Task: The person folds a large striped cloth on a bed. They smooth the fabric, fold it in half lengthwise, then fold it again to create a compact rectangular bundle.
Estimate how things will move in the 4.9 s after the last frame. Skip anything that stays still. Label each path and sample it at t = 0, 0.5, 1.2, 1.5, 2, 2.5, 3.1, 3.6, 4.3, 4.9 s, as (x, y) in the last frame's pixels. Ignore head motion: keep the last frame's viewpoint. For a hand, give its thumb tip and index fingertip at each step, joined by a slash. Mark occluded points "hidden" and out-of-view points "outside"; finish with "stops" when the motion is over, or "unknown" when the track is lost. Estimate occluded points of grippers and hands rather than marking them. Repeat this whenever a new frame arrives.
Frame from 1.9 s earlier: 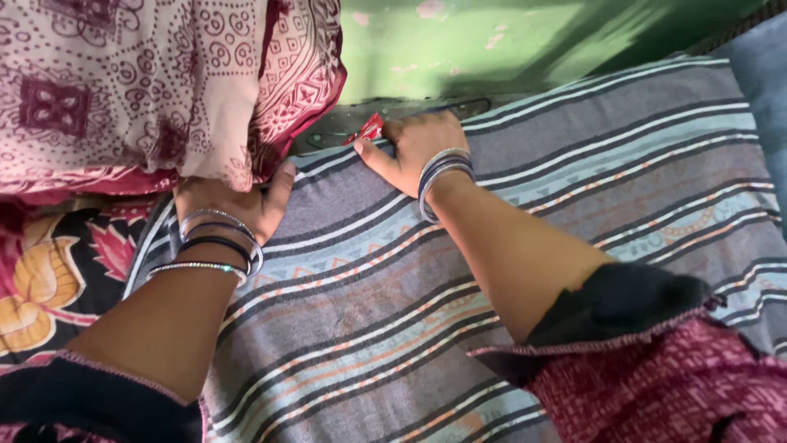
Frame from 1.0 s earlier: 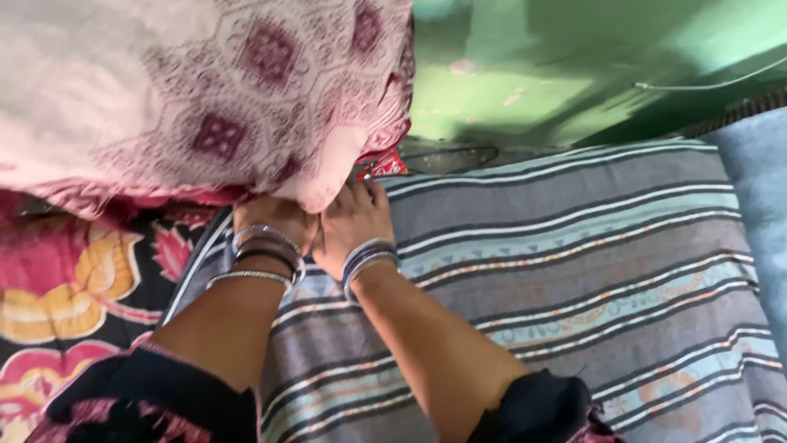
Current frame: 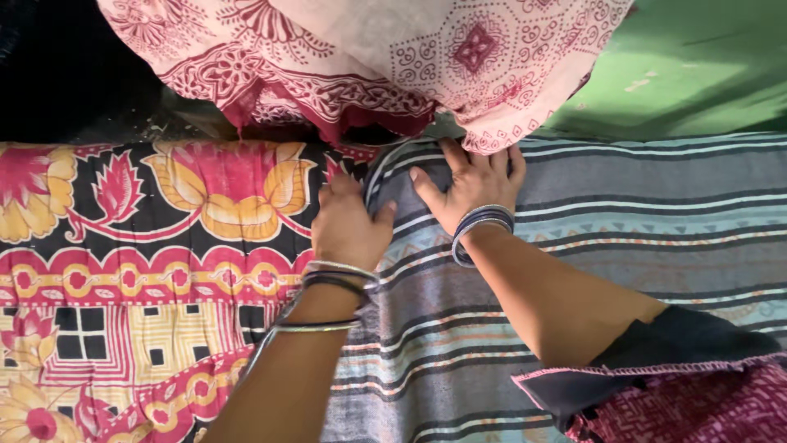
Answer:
grey and blue striped cloth: (473, 320) (437, 306) (441, 302) (450, 301) (501, 281) (501, 226) (461, 220) (446, 244) (325, 313) (259, 292)
left hand: (393, 203)/(356, 186) (333, 185)/(312, 175) (338, 171)/(296, 128) (340, 173)/(296, 124) (301, 144)/(286, 118) (291, 133)/(276, 126) (253, 189)/(226, 144) (244, 174)/(220, 148) (193, 179)/(213, 204) (70, 126)/(63, 123)
right hand: (413, 176)/(443, 141) (413, 175)/(445, 141) (410, 176)/(440, 140) (415, 175)/(445, 134) (309, 178)/(298, 125) (300, 156)/(311, 129) (287, 143)/(307, 141) (245, 164)/(249, 138) (242, 158)/(251, 133) (237, 164)/(251, 132)

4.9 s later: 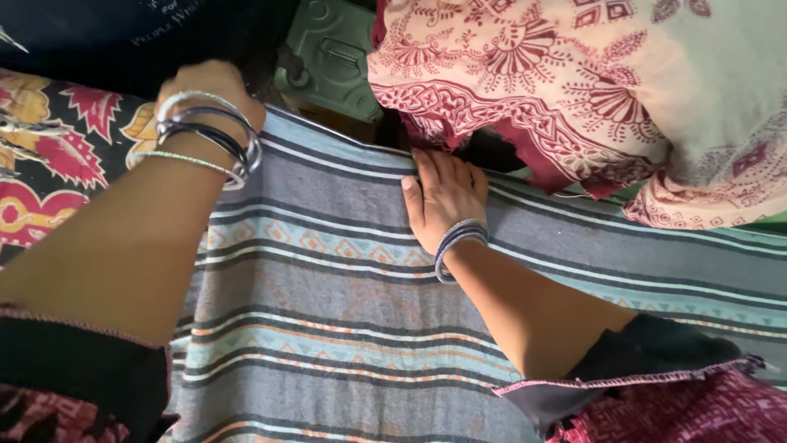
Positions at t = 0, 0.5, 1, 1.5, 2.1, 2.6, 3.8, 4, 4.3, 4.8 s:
grey and blue striped cloth: (393, 302) (376, 300) (373, 305) (381, 286) (322, 297) (305, 300) (252, 276) (245, 273) (238, 271) (253, 272)
left hand: (250, 106)/(239, 100) (315, 171)/(282, 119) (323, 178)/(296, 128) (323, 163)/(294, 132) (292, 137)/(286, 115) (238, 125)/(237, 118) (210, 146)/(148, 87) (214, 151)/(167, 96) (204, 138)/(178, 95) (193, 133)/(167, 99)
right hand: (408, 179)/(418, 149) (407, 177)/(417, 150) (400, 175)/(425, 169) (397, 153)/(407, 149) (282, 167)/(296, 133) (270, 149)/(293, 134) (265, 148)/(289, 132) (263, 148)/(292, 134) (260, 144)/(297, 142) (270, 121)/(312, 157)

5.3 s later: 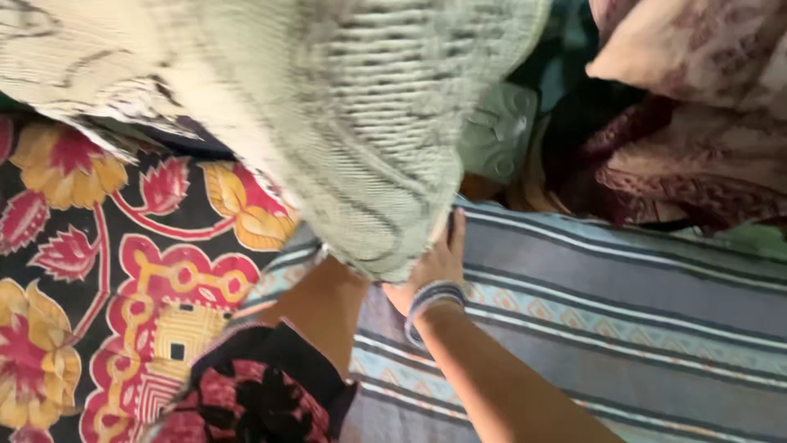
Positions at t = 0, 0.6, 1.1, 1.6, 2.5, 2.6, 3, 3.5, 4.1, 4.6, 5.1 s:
grey and blue striped cloth: (516, 326) (399, 380) (361, 373) (329, 364) (299, 324) (301, 321) (329, 331) (331, 331) (320, 330) (378, 298) (269, 336)
left hand: (416, 194)/(398, 169) (338, 246)/(336, 203) (316, 216)/(272, 179) (257, 250)/(265, 256) (212, 171)/(189, 140) (186, 152)/(163, 141) (244, 181)/(196, 149) (313, 170)/(301, 167) (276, 209)/(258, 158) (223, 181)/(204, 146) (221, 193)/(203, 168)
right hand: (383, 261)/(389, 205) (383, 234)/(409, 196) (327, 215)/(335, 175) (329, 211)/(339, 170) (325, 209)/(336, 164) (323, 210)/(334, 166) (326, 211)/(336, 167) (326, 209)/(336, 166) (318, 207)/(339, 170) (249, 203)/(234, 164) (219, 194)/(227, 153)

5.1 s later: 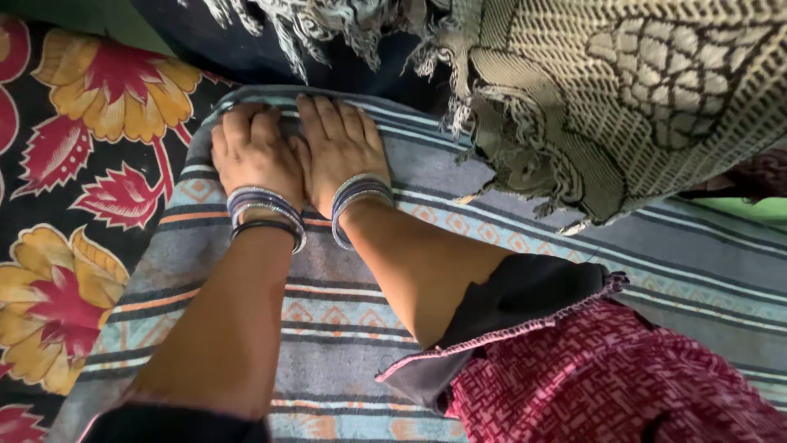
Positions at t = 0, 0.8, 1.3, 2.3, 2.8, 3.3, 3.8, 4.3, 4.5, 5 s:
grey and blue striped cloth: (344, 295) (329, 285) (327, 286) (330, 297) (326, 290) (332, 292) (379, 230) (290, 296) (266, 288) (219, 275)
left hand: (288, 139)/(274, 109) (258, 137)/(217, 106) (257, 99)/(238, 85) (274, 123)/(249, 76) (262, 116)/(247, 74) (253, 114)/(235, 73) (241, 110)/(230, 70) (203, 95)/(174, 74) (215, 115)/(198, 119) (118, 101)/(142, 121)
right hand: (296, 139)/(304, 94) (278, 147)/(304, 88) (286, 143)/(288, 89) (282, 145)/(296, 87) (277, 137)/(303, 92) (276, 134)/(304, 94) (241, 140)/(231, 78) (210, 134)/(209, 75) (197, 148)/(205, 79) (181, 152)/(191, 77)

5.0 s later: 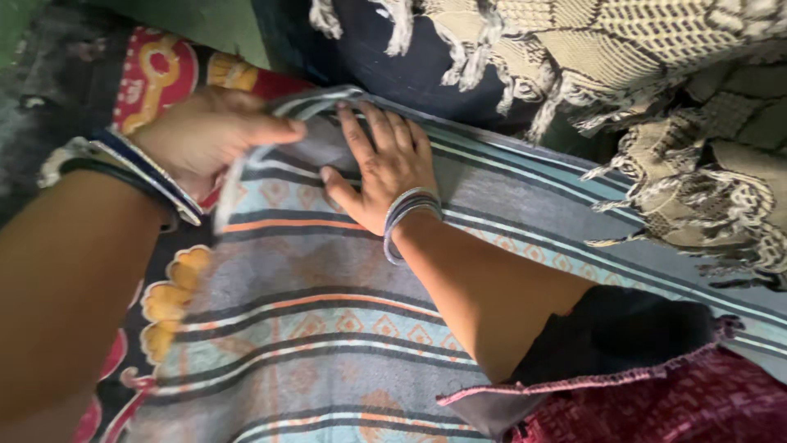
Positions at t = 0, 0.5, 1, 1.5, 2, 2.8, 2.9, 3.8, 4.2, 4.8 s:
grey and blue striped cloth: (363, 295) (337, 272) (354, 280) (354, 278) (347, 282) (310, 285) (311, 280) (318, 274) (281, 280) (237, 266)
left hand: (295, 127)/(299, 144) (202, 60)/(180, 41) (347, 136)/(335, 90) (317, 120)/(294, 74) (282, 82)/(267, 53) (235, 127)/(205, 58) (233, 127)/(202, 58) (199, 124)/(180, 71) (179, 89)/(146, 48) (78, 69)/(98, 86)
right hand: (327, 174)/(346, 103) (332, 170)/(352, 96) (339, 172)/(352, 101) (328, 142)/(356, 92) (296, 116)/(294, 67) (267, 104)/(297, 72) (269, 108)/(299, 76) (263, 117)/(252, 76) (181, 99)/(180, 52) (179, 116)/(189, 29)

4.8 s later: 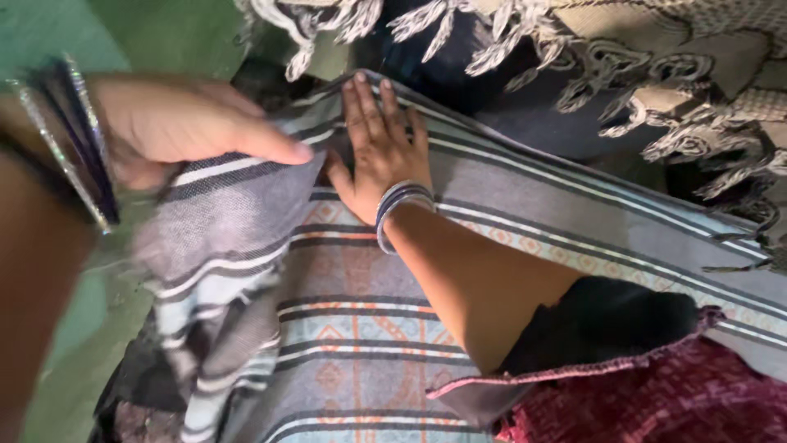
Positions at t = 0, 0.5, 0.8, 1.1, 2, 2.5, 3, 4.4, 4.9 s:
grey and blue striped cloth: (393, 295) (393, 293) (395, 294) (397, 281) (391, 274) (442, 272) (352, 322) (345, 363) (372, 343)
left hand: (283, 129)/(285, 140) (247, 78)/(229, 32) (308, 106)/(275, 43) (309, 107)/(278, 55) (305, 99)/(290, 67) (309, 99)/(300, 68) (247, 251)/(180, 201) (216, 365)/(142, 322) (200, 366)/(157, 325)
right hand: (333, 160)/(351, 85) (332, 151)/(353, 86) (335, 143)/(356, 81) (341, 87)/(362, 84) (314, 92)/(331, 85) (290, 189)/(313, 126) (266, 189)/(302, 120) (264, 193)/(289, 131) (257, 278)/(261, 219)

